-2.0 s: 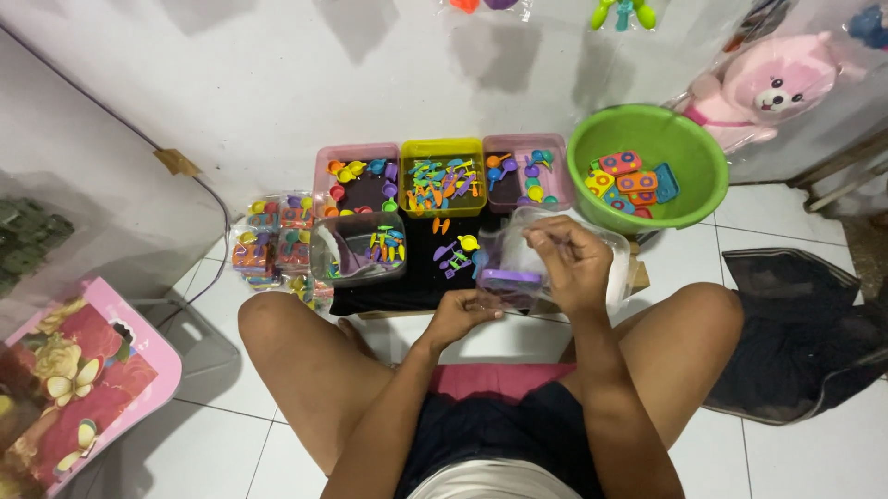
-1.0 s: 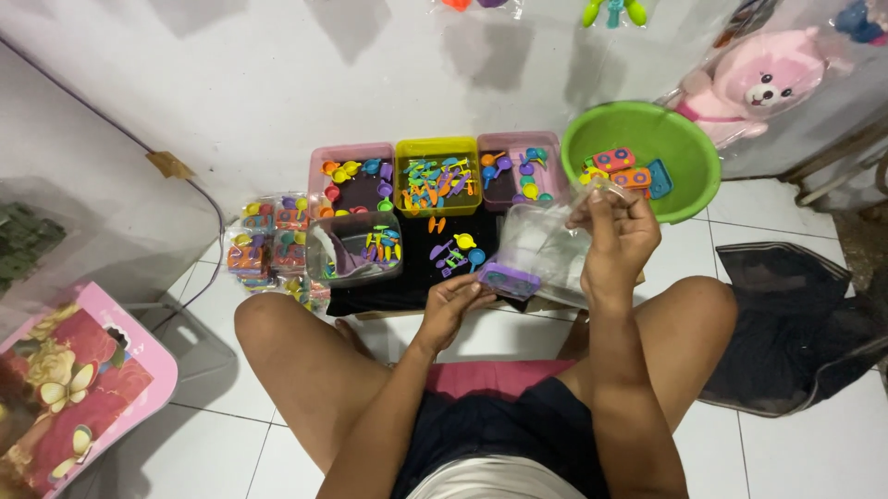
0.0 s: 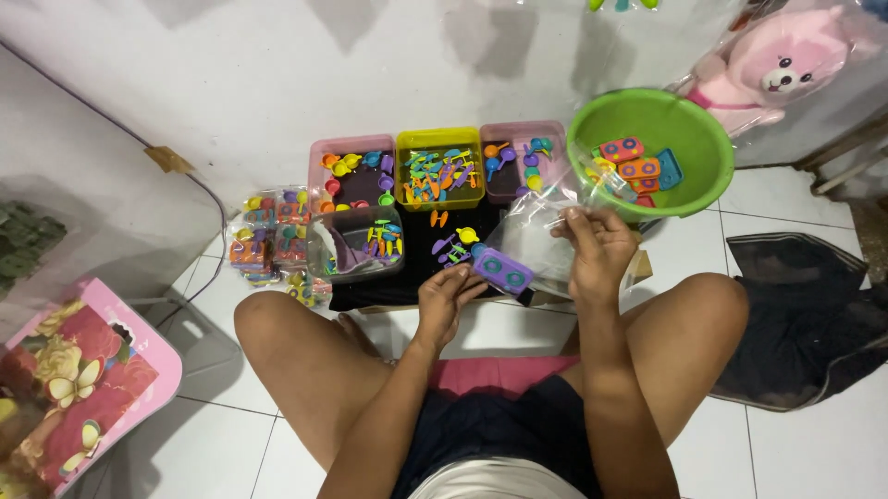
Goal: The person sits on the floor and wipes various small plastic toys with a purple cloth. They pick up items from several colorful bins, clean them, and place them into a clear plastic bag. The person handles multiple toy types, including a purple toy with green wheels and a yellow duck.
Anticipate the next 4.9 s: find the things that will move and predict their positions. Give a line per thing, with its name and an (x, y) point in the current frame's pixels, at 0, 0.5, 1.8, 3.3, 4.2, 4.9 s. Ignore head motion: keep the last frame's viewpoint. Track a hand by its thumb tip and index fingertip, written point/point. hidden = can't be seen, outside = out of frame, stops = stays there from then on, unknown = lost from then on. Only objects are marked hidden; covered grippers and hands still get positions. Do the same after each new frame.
clear plastic bag: (548, 229) (545, 223) (549, 240) (548, 245) (553, 243) (493, 237)
purple toy stove: (502, 270) (509, 270) (505, 276) (508, 281) (512, 272) (483, 279)
left hand: (468, 271)/(469, 265) (478, 276)/(476, 267) (468, 273)/(467, 262) (465, 279)/(466, 264) (505, 311)/(506, 308) (485, 285)/(472, 263)
right hand: (573, 210)/(582, 213) (569, 205)/(572, 209) (508, 260)/(520, 244) (510, 262)/(519, 247) (519, 253)/(534, 249) (485, 269)/(488, 249)

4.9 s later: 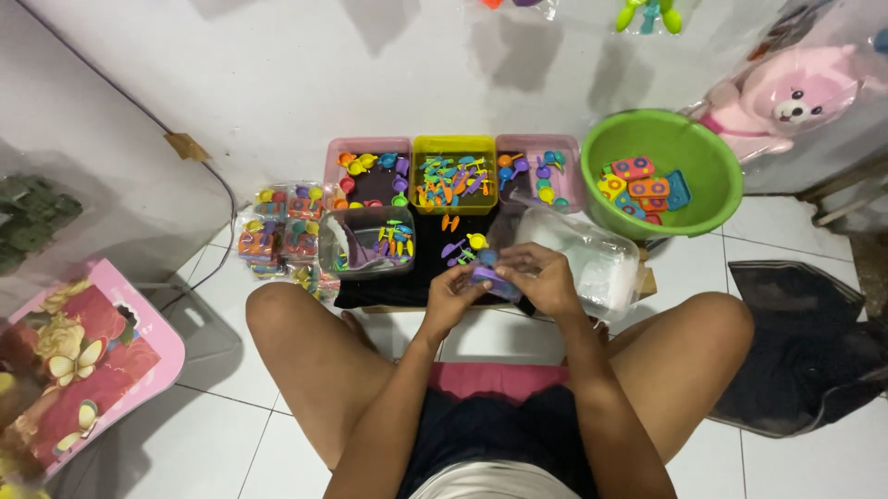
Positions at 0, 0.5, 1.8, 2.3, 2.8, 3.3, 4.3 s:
clear plastic bag: (508, 243) (489, 250) (417, 241) (399, 228) (401, 219) (439, 229) (474, 276)
purple toy stove: (495, 283) (492, 279) (429, 265) (419, 260) (417, 250) (440, 265) (487, 298)
green toy utensil pair: (466, 255) (466, 255) hidden hidden (454, 248) (467, 249) (489, 275)
left hand: (496, 289)/(484, 267) (482, 275)/(481, 265) (436, 251)/(442, 245) (408, 235)/(414, 229) (406, 232)/(410, 227) (443, 253)/(445, 247) (461, 263)/(443, 217)
right hand: (498, 273)/(502, 253) (500, 259)/(504, 245) (483, 287)/(481, 271) (458, 256)/(460, 250) (461, 251)/(459, 245) (477, 250)/(476, 243) (489, 265)/(485, 259)

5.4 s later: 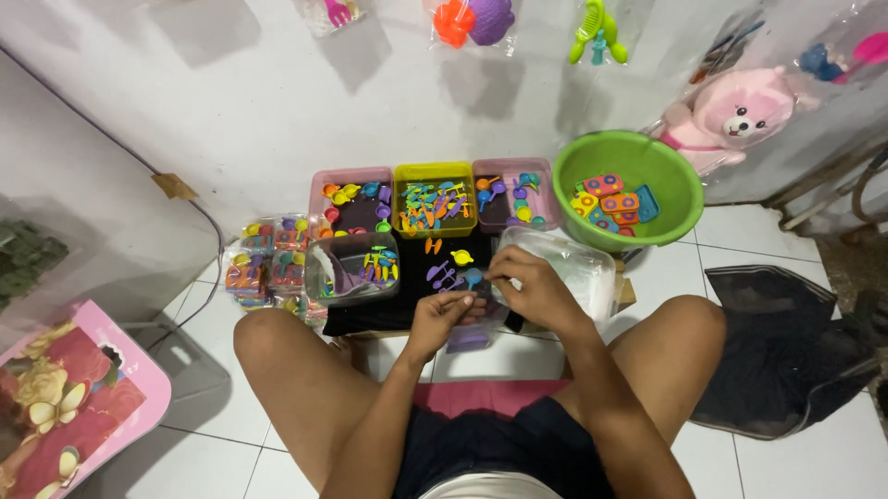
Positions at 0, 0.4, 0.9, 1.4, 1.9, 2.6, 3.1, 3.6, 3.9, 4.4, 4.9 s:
clear plastic bag: (473, 305) (469, 301) (473, 295) (472, 297) (479, 285) (494, 288) (492, 287) (491, 287) (498, 281) (494, 270) (476, 266)
purple toy stove: (470, 335) (467, 328) (472, 327) (476, 341) (478, 332) (478, 341) (479, 341) (482, 333) (489, 332) (487, 322) (488, 317)
left hand: (472, 301)/(477, 295) (470, 300)/(476, 293) (465, 296)/(473, 289) (455, 288)/(457, 272) (482, 328)/(472, 282) (479, 327)/(483, 313) (479, 328)/(485, 314) (484, 330)/(486, 308) (482, 334)/(488, 316) (477, 322)/(479, 307) (471, 321)/(478, 299)
right hand: (494, 280)/(488, 282) (487, 287)/(482, 288) (499, 284)/(510, 247) (470, 323)/(468, 312) (481, 312)/(479, 299) (504, 285)/(498, 278) (505, 280)/(500, 277) (499, 286)/(496, 286) (509, 279)/(504, 280) (489, 297)/(489, 291) (492, 291)/(490, 292)

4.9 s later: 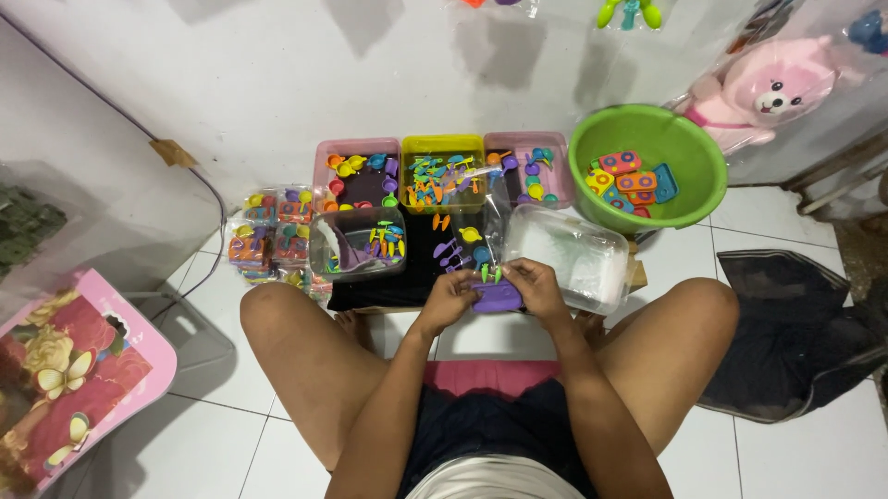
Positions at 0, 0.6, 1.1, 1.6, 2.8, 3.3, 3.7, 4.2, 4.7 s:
clear plastic bag: (486, 243) (487, 237) (495, 238) (487, 239) (385, 230) (389, 228) (391, 232) (455, 257) (490, 269)
purple toy stove: (495, 295) (497, 293) (495, 293) (494, 292) (401, 256) (403, 254) (405, 257) (456, 290) (483, 308)
green toy utensil pair: (490, 273) (492, 279) (492, 286) (484, 292) (395, 259) (398, 257) (400, 263) (450, 296) hidden
orange toy utensil pair: (441, 222) (441, 222) (441, 222) (441, 222) (441, 222) hidden hidden hidden (485, 277)
left hand: (478, 299)/(486, 277) (481, 295)/(489, 275) (486, 279)/(488, 277) (485, 280)/(489, 276) (366, 232)/(363, 211) (364, 234)/(362, 214) (368, 236)/(371, 219) (442, 255)/(453, 242) (481, 291)/(485, 287)
right hand: (502, 269)/(499, 270) (498, 270)/(499, 267) (496, 274)/(497, 266) (503, 268)/(499, 262) (455, 237)/(454, 235) (425, 219)/(423, 214) (423, 218)/(421, 214) (493, 238)/(475, 248) (485, 275)/(487, 271)

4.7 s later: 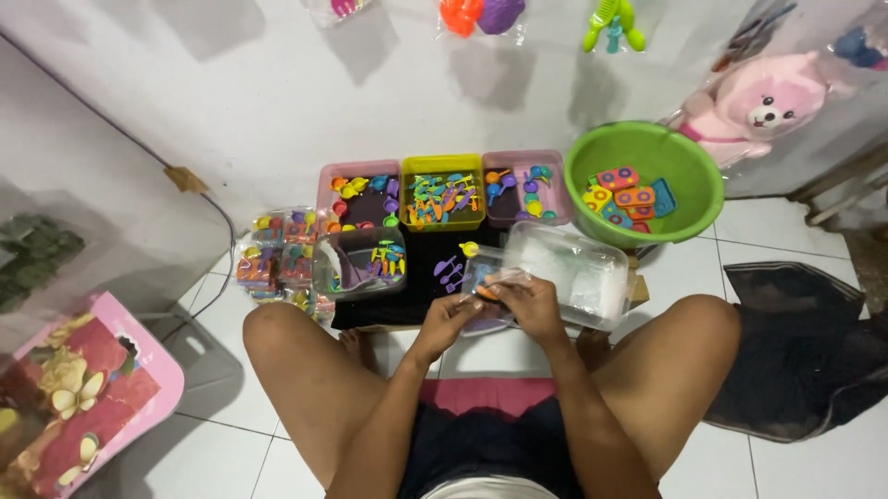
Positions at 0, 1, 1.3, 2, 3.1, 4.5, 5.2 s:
clear plastic bag: (491, 284) (495, 290) (511, 282) (500, 285) (497, 288) (500, 292) (462, 256)
orange toy utensil pair: (487, 292) (506, 277) (535, 264) (499, 280) (493, 278) (497, 317) (479, 286)
left hand: (483, 306)/(487, 302) (477, 296)/(485, 290) (480, 298)/(485, 290) (487, 305)/(492, 294) (487, 302)/(491, 283) (493, 339)/(501, 326) (484, 306)/(479, 285)
right hand: (485, 290)/(488, 286) (515, 269)/(516, 272) (539, 261)/(549, 247) (502, 280)/(508, 271) (506, 276)/(525, 244) (508, 275)/(502, 264) (497, 292)/(498, 280)

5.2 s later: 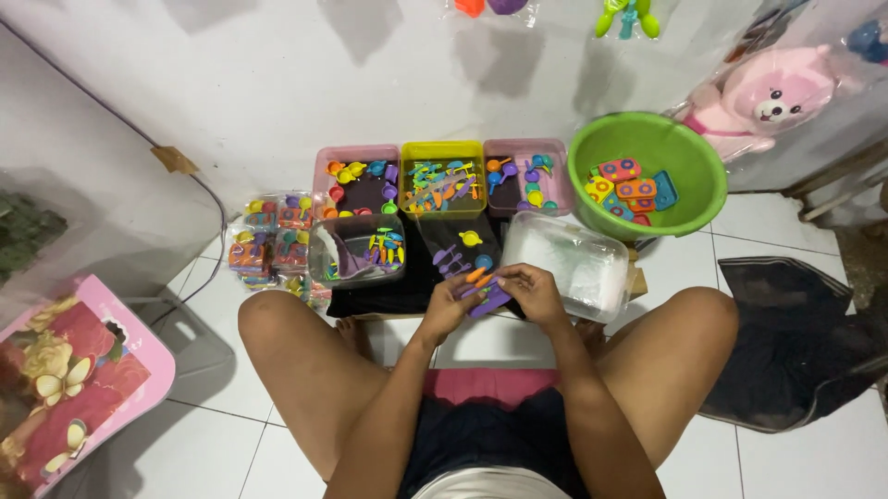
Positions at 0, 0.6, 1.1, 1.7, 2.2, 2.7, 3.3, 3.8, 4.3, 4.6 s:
clear plastic bag: (462, 247) (461, 244) (463, 252) (462, 245) (459, 258) (455, 259) (468, 252) (473, 250) (478, 246) (485, 244)
orange toy utensil pair: (479, 277) (483, 276) (482, 277) (478, 273) (480, 276) (481, 279) (489, 274) (492, 282) (493, 286) (492, 292)
left hand: (484, 298)/(479, 276) (471, 277)/(482, 278) (469, 271)/(476, 280) (464, 269)/(470, 273) (470, 271)/(475, 281) (471, 276)/(469, 264) (481, 303)/(481, 277) (475, 302)/(482, 285) stops

